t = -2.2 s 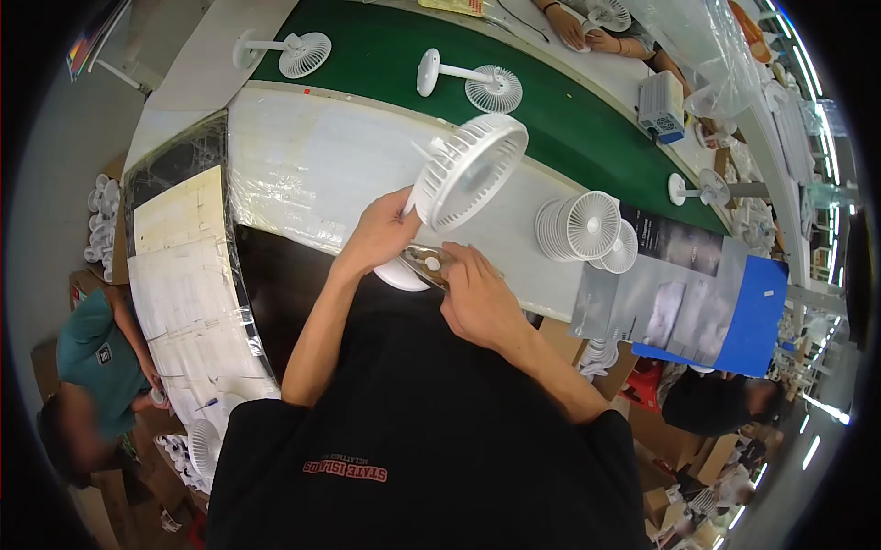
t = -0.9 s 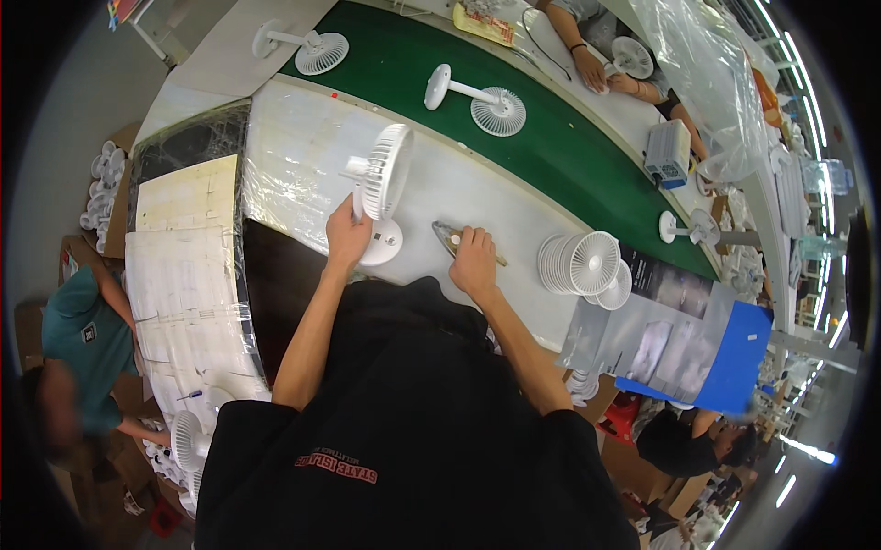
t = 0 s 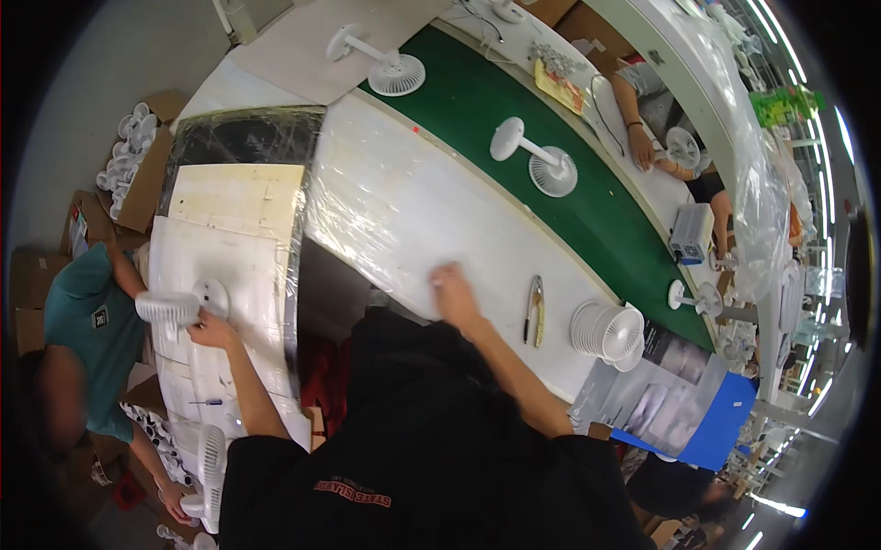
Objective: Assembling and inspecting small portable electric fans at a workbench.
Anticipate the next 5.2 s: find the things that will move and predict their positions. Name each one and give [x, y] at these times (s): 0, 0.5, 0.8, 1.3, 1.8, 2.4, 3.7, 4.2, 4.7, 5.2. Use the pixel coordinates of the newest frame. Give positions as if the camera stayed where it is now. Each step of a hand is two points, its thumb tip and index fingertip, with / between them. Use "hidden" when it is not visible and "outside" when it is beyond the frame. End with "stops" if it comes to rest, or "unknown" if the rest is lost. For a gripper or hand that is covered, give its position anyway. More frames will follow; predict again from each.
white portable fan: [182, 305] [171, 285] [171, 285] [180, 289] [483, 136] hidden hidden [639, 114] stops
white portable fan: [380, 63] [380, 63] [380, 63] [380, 63] [380, 63] [380, 63] [434, 261] [451, 244] [448, 272] [430, 288]
round white fan grille: [624, 334] [624, 334] [624, 334] [624, 334] [624, 334] hidden [631, 331] [642, 332] [515, 297] [492, 292]
left hand: [196, 312]/[192, 311] [233, 332]/[216, 338] [298, 273]/[288, 259] [217, 312]/[201, 312] [422, 210]/[416, 202] [447, 155]/[458, 137] [448, 259]/[466, 255] [476, 263]/[486, 261] [471, 297]/[475, 291] [448, 312]/[450, 304]
right hand: [434, 293]/[430, 290] [274, 300]/[259, 289] [393, 286]/[386, 262] [270, 296]/[254, 284] [458, 233]/[456, 222] [656, 120]/[637, 103] [598, 346]/[626, 335] [630, 340]/[646, 339] [526, 299]/[540, 277] [465, 311]/[500, 274]

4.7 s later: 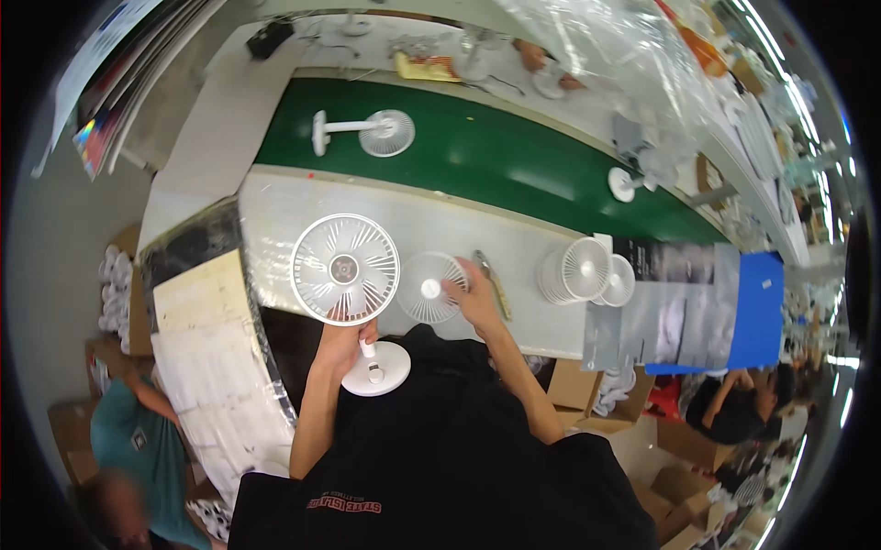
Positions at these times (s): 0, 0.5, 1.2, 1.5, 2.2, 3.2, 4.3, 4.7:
white portable fan: [352, 293] [348, 313] [388, 331] [391, 326] [448, 349] [463, 342] [428, 332] [444, 317]
round white fan grille: [432, 287] [423, 290] [395, 307] [400, 298] [484, 286] [507, 290] [442, 308] [460, 307]
left hand: [367, 309]/[368, 302] [359, 329]/[360, 320] [395, 339]/[395, 304] [405, 353]/[408, 317] [475, 359]/[418, 232] [488, 352]/[429, 239] [438, 338]/[440, 223] [459, 341]/[457, 259]
right hand: [448, 284]/[457, 257] [411, 316]/[425, 269] [401, 365]/[378, 278] [398, 349]/[378, 261] [474, 397]/[456, 231] [501, 396]/[479, 237] [432, 383]/[433, 264] [495, 262]/[468, 253]

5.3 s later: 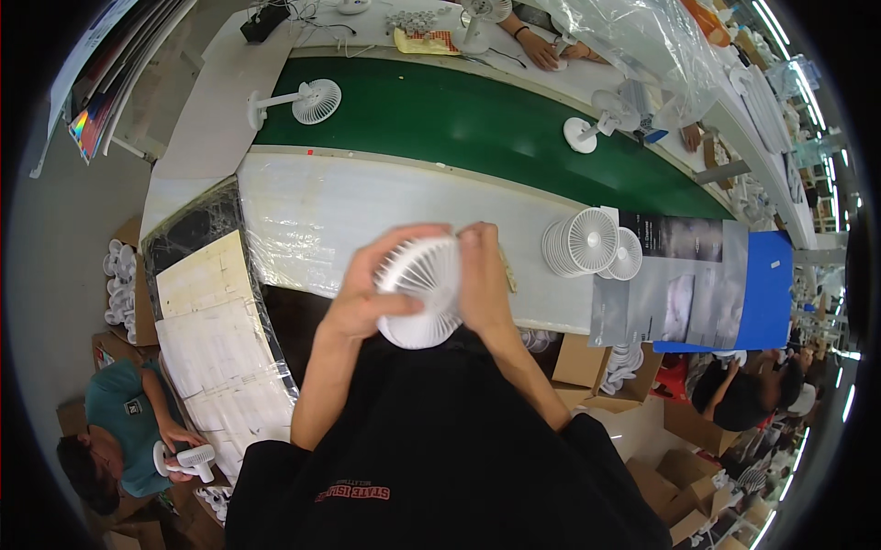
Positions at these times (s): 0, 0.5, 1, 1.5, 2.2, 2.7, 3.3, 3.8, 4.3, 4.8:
white portable fan: [420, 296] [373, 296] [306, 283] [167, 333] [175, 342] stops
white portable fan: [299, 102] [299, 102] [299, 102] [299, 102] [266, 89] [290, 104] [406, 274] [449, 282] [465, 303] [510, 307]
round white fan grille: [427, 289] [352, 289] [281, 277] [153, 329] [162, 346] stops
round white fan grille: [592, 239] [592, 239] [592, 239] [582, 234] [408, 273] [420, 238] [447, 250] [482, 243] [510, 267] [546, 265]
left hand: [415, 312]/[438, 231] [310, 287]/[331, 236] [251, 294]/[241, 242] [148, 332]/[130, 330] [268, 104]/[272, 85] [291, 131]/[293, 120] [405, 271]/[416, 266] [447, 285]/[455, 280] [466, 307]/[436, 190] [533, 319]/[493, 197]
right hand: [457, 240]/[458, 233] [334, 340]/[316, 272] [394, 285]/[410, 216] [569, 261]/[579, 249] [430, 291]/[431, 290] [448, 262]/[447, 248] [472, 214]/[450, 182] [453, 292]/[478, 197] [471, 342]/[496, 209] [549, 345]/[518, 195]

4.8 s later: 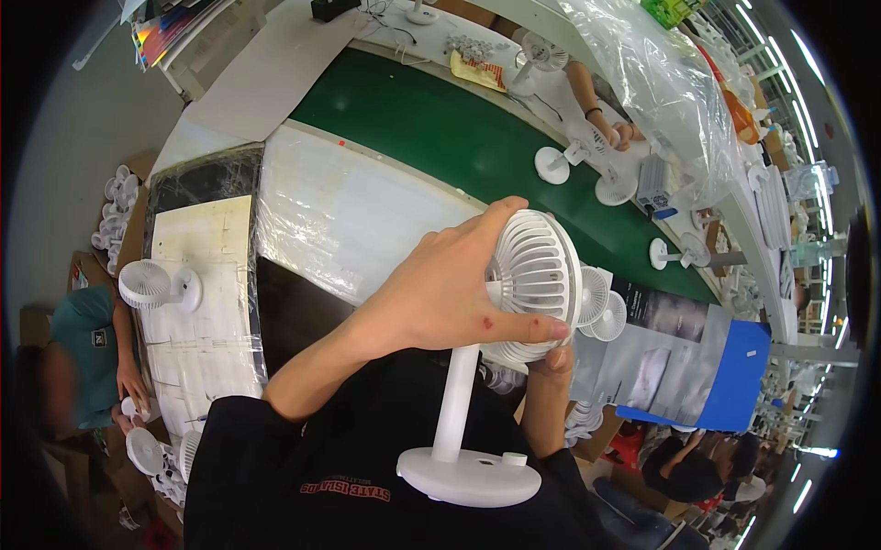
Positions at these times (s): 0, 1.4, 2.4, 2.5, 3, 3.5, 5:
white portable fan: [502, 330] [460, 300] [411, 292] [413, 295] [395, 311] [398, 307] [169, 200]
round white fan grille: [564, 283] [480, 296] [409, 274] [408, 276] [388, 294] [388, 291] [156, 191]
round white fan grille: [589, 296] [589, 296] [589, 296] [589, 296] [589, 296] [589, 296] [451, 267]
left hand: [539, 334]/[523, 216] [480, 328]/[506, 248] [401, 279]/[432, 213] [389, 274]/[422, 214] [364, 272]/[401, 233] [375, 297]/[402, 231] [366, 304]/[369, 297]
right hand: [554, 357]/[542, 222] [520, 292]/[518, 235] [393, 324]/[438, 234] [390, 335]/[412, 241] [364, 335]/[380, 261] [367, 330]/[388, 254] [491, 273]/[485, 265]

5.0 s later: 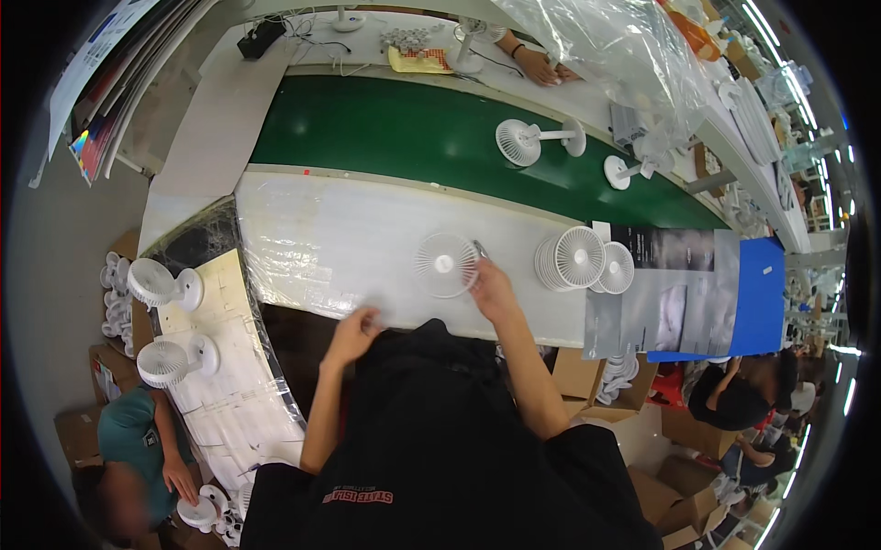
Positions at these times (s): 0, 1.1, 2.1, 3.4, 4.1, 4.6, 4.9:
left hand: [375, 324]/[375, 316] [398, 354]/[387, 375] [340, 374]/[346, 381] [366, 363]/[372, 368] [391, 359]/[387, 368] [383, 377]/[379, 379] [321, 344]/[308, 343]
right hand: [484, 261]/[476, 254] [525, 380]/[513, 381] [512, 364]/[503, 372] [533, 342]/[531, 348] [513, 340]/[513, 348] [539, 341]/[533, 345] [543, 386]/[538, 386]

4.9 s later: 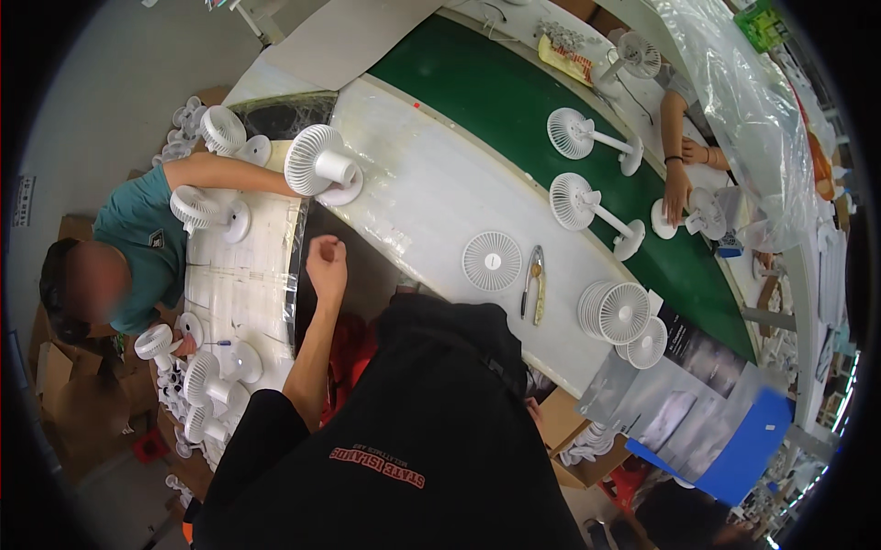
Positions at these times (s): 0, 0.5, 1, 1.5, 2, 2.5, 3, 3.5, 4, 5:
white portable fan: [322, 166] [325, 162] [408, 199] [444, 232] [460, 274] [521, 330] [569, 369] [575, 386] [626, 445] hidden
left hand: [350, 253]/[339, 246] [317, 142]/[294, 132] [379, 173]/[380, 149] [437, 193]/[442, 161] [467, 239]/[475, 214] [544, 317]/[543, 284] [578, 347]/[582, 319] [615, 311]/[617, 289] [631, 446]/[641, 432] [648, 396]/[659, 381]
right hand: [524, 408]/[520, 405] [519, 375]/[514, 380] [475, 283]/[509, 236] [462, 272]/[486, 270] [457, 318]/[475, 319] [517, 363]/[530, 358] [556, 394]/[562, 386] [567, 406]/[572, 401] [619, 455]/[627, 460] [722, 452]/[720, 458]

